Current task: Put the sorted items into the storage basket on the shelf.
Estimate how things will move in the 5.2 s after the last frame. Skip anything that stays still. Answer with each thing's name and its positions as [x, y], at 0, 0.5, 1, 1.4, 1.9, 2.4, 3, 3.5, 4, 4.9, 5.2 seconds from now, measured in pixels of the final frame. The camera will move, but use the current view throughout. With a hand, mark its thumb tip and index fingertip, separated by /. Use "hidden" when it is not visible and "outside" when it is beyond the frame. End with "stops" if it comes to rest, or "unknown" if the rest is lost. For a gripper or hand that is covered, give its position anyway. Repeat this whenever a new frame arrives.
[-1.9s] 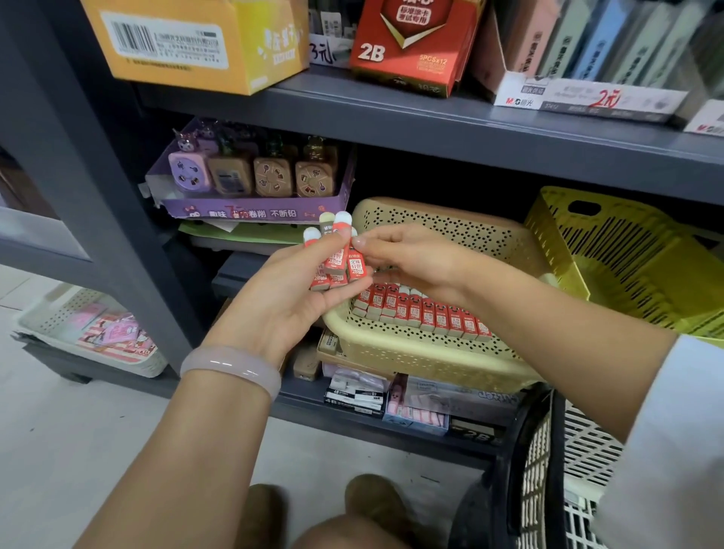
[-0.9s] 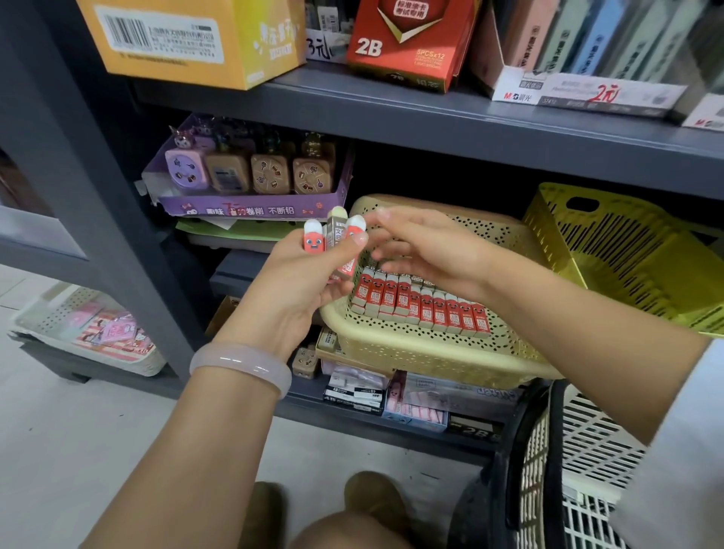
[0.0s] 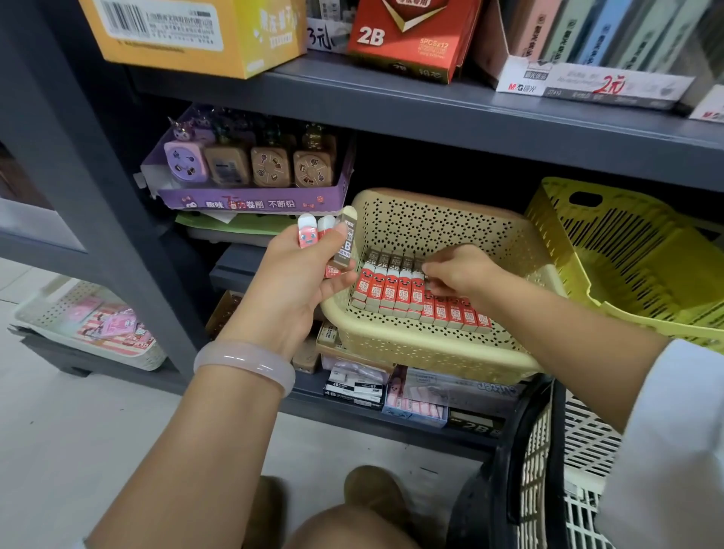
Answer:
gray 2B eraser: [345, 238] [408, 230] [481, 279] [479, 279] [479, 279] hidden hidden hidden hidden hidden hidden
red and white eraser: [328, 238] [352, 239] [388, 246] [393, 253] [430, 250] [430, 293] [430, 295] [430, 295] [430, 295] hidden hidden
red and white eraser: [308, 234] [328, 233] [363, 236] [368, 241] [370, 242] [384, 251] [426, 250] [445, 296] [444, 294] hidden hidden
left hand: [345, 224]/[348, 229] [362, 228]/[370, 230] [394, 235]/[396, 235] [397, 237]/[396, 240] [383, 227]/[393, 230] [400, 229]/[401, 225] [394, 233]/[391, 220] [389, 238]/[400, 227] [390, 238]/[403, 231] [709, 499]/outside [635, 504]/[631, 498]
right hand: [422, 266]/[423, 268] [415, 213]/[412, 209] [490, 251]/[494, 248] [481, 246]/[478, 253] [432, 231]/[425, 230] [433, 269]/[432, 269] [422, 226]/[419, 233] [438, 276]/[439, 274] [420, 318]/[421, 269] [689, 509]/[684, 519] outside

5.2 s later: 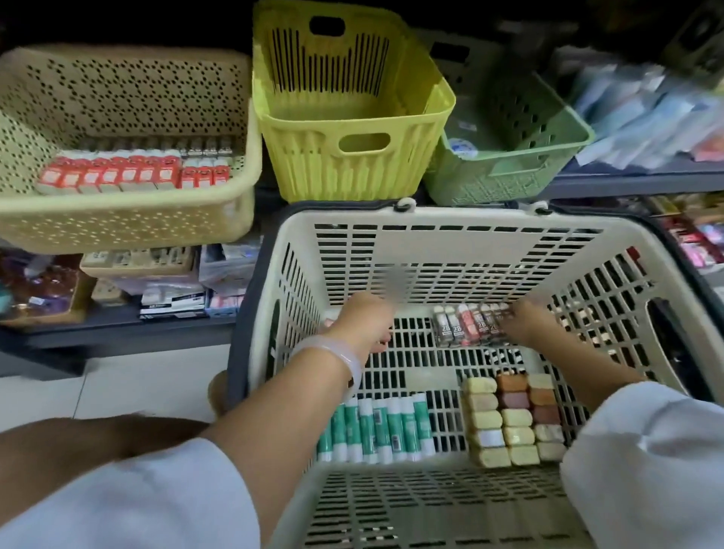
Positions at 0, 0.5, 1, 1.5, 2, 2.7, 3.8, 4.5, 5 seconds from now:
red and white eraser: [468, 324] [468, 324] [401, 329] [399, 328] [399, 323] [260, 312] outside outside outside
bunch of gray 2B erasers: [451, 326] [451, 326] [390, 321] [388, 322] [386, 316] [237, 300] outside outside outside
gray 2B eraser: hidden hidden hidden hidden hidden [381, 257] [89, 124] [69, 126] [54, 127]
gray 2B eraser: hidden hidden hidden hidden hidden hidden outside outside [104, 129]
left hand: [389, 310]/[392, 307] [381, 325]/[389, 328] [385, 328]/[358, 334] [390, 325]/[385, 330] [404, 327]/[380, 331] [371, 247]/[357, 237] outside outside outside
right hand: [500, 316]/[511, 313] [472, 326]/[479, 305] [434, 333]/[431, 309] [432, 331]/[429, 308] [436, 320]/[434, 301] [352, 216]/[367, 218] [78, 89]/[96, 98] outside [96, 105]/[104, 117]

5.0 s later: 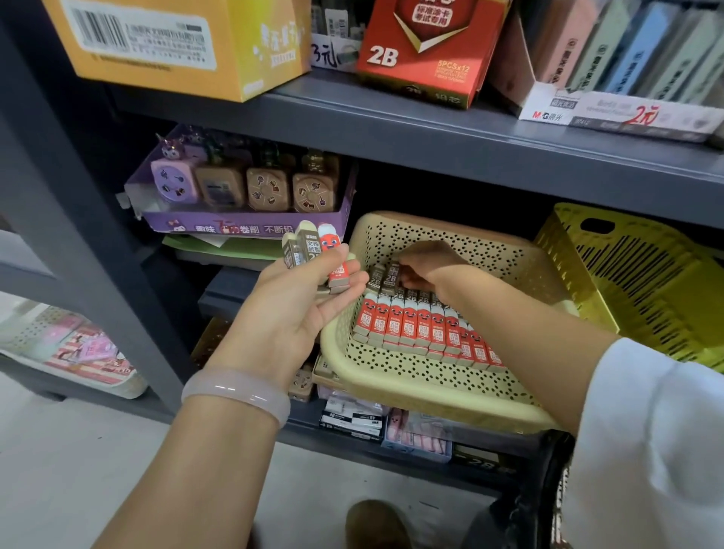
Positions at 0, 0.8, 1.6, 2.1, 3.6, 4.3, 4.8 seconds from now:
red and white eraser: [334, 256] [375, 265] [416, 287] [450, 270] hidden hidden hidden
bunch of gray 2B erasers: [305, 247] [339, 248] [370, 260] [361, 259] [315, 247] [342, 257] [360, 257]
gray 2B eraser: hidden hidden hidden hidden [330, 254] [383, 252] [414, 284]
left hand: [350, 249]/[348, 252] [379, 241]/[378, 243] [404, 277]/[400, 275] [398, 257]/[394, 262] [327, 235]/[336, 250] [362, 258]/[374, 265] [366, 257]/[358, 245]
right hand: [396, 258]/[397, 267] [373, 241]/[374, 234] [455, 285]/[451, 294] [457, 253]/[447, 247] [405, 268]/[408, 274] [394, 233]/[388, 225] [419, 273]/[417, 273]

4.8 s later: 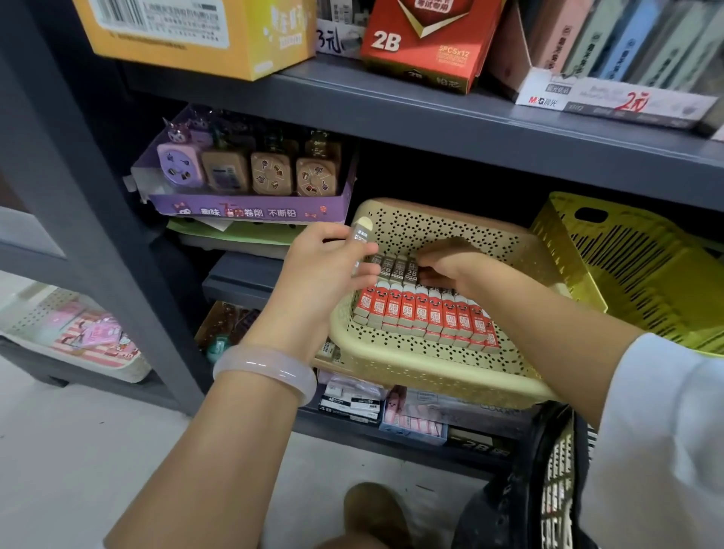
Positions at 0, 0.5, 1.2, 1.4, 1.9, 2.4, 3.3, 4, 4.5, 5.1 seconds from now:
bunch of gray 2B erasers: [361, 238] [381, 237] hidden hidden hidden hidden hidden hidden hidden hidden
bunch of gray 2B erasers: outside outside outside outside outside outside outside [680, 515] [632, 412] [390, 277]
gray 2B eraser: hidden hidden hidden hidden hidden hidden hidden hidden [681, 376] [415, 252]
left hand: [367, 237]/[360, 226] [385, 234]/[376, 231] [379, 232]/[387, 220] [391, 256]/[407, 246] [715, 490]/outside outside/[608, 544] [611, 546]/[583, 540] outside/[701, 506] [698, 404]/[680, 383] [413, 258]/[409, 251]
right hand: [417, 259]/[415, 260] [384, 227]/[380, 230] [429, 257]/[430, 264] [451, 246]/[444, 253] [694, 430]/[663, 424] outside/[662, 540] outside/[618, 546] [718, 496]/[694, 488] [691, 352]/[637, 362] [405, 227]/[399, 241]

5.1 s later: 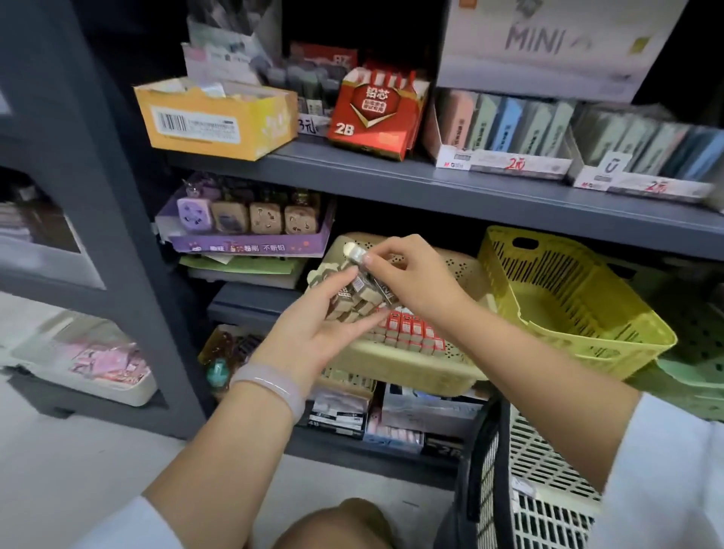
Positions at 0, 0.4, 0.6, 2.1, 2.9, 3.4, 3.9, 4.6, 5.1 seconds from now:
bunch of gray 2B erasers: [353, 289] [346, 280] [342, 272] [335, 258] [339, 266] [340, 265] [336, 268] [356, 267] [352, 268]
gray 2B eraser: [369, 269] [382, 246] [403, 251] [403, 295] hidden hidden hidden hidden hidden
gray 2B eraser: hidden hidden hidden hidden [361, 274] [362, 272] [424, 285] hidden hidden
gray 2B eraser: hidden hidden hidden hidden hidden hidden hidden [374, 272] [432, 288]
left hand: [366, 273]/[366, 270] [359, 263]/[362, 267] [348, 258]/[352, 262] [345, 253]/[340, 254] [361, 262]/[350, 256] [365, 258]/[354, 252] [360, 267]/[358, 266] [375, 272]/[378, 265] [376, 269]/[372, 266]
right hand: [359, 252]/[358, 263] [378, 238]/[367, 257] [403, 244]/[395, 251] [402, 291]/[409, 299] [415, 268]/[413, 272] [369, 249]/[359, 253] [417, 264]/[417, 264] [375, 260]/[365, 265] [428, 271]/[428, 270]

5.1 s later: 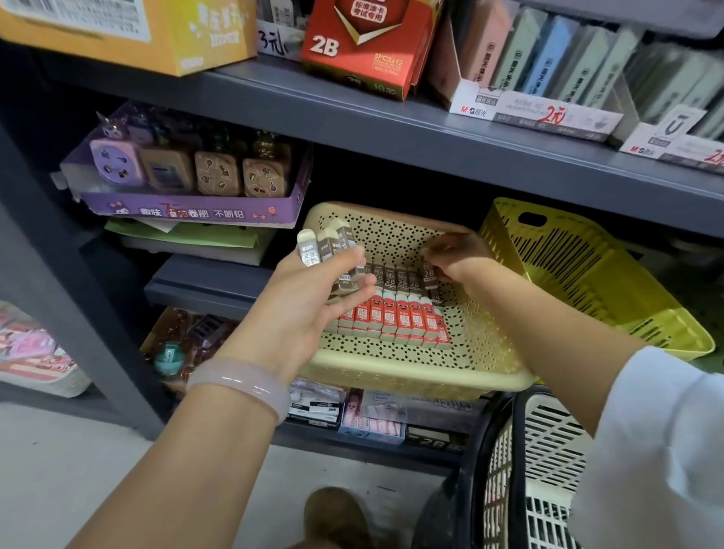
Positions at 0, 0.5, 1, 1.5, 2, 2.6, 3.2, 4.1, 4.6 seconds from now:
bunch of gray 2B erasers: [333, 256] [333, 256] [326, 262] [331, 260] [327, 257] [250, 242] [281, 242] [256, 242] [233, 231]
gray 2B eraser: hidden [354, 249] [398, 253] [440, 285] hidden hidden hidden hidden hidden
gray 2B eraser: hidden hidden hidden hidden [349, 254] [332, 260] [328, 263] [320, 268] [320, 268]
gray 2B eraser: hidden hidden hidden hidden hidden [260, 253] [297, 246] [340, 272] [340, 272]
gray 2B eraser: hidden hidden hidden hidden hidden hidden hidden [272, 252] [342, 236]
left hand: [363, 249]/[358, 245] [372, 251]/[360, 246] [356, 252]/[352, 254] [362, 246]/[356, 251] [354, 242]/[360, 241] [269, 223]/[271, 229] [300, 231]/[309, 231] [274, 233]/[278, 228] [264, 229]/[267, 219]
right hand: [422, 248]/[421, 247] [401, 233]/[392, 235] [400, 235]/[390, 231] [447, 266]/[440, 260] [344, 228]/[330, 234] [335, 237]/[337, 240] [299, 223]/[287, 227] [316, 215]/[308, 221] [345, 224]/[340, 212]

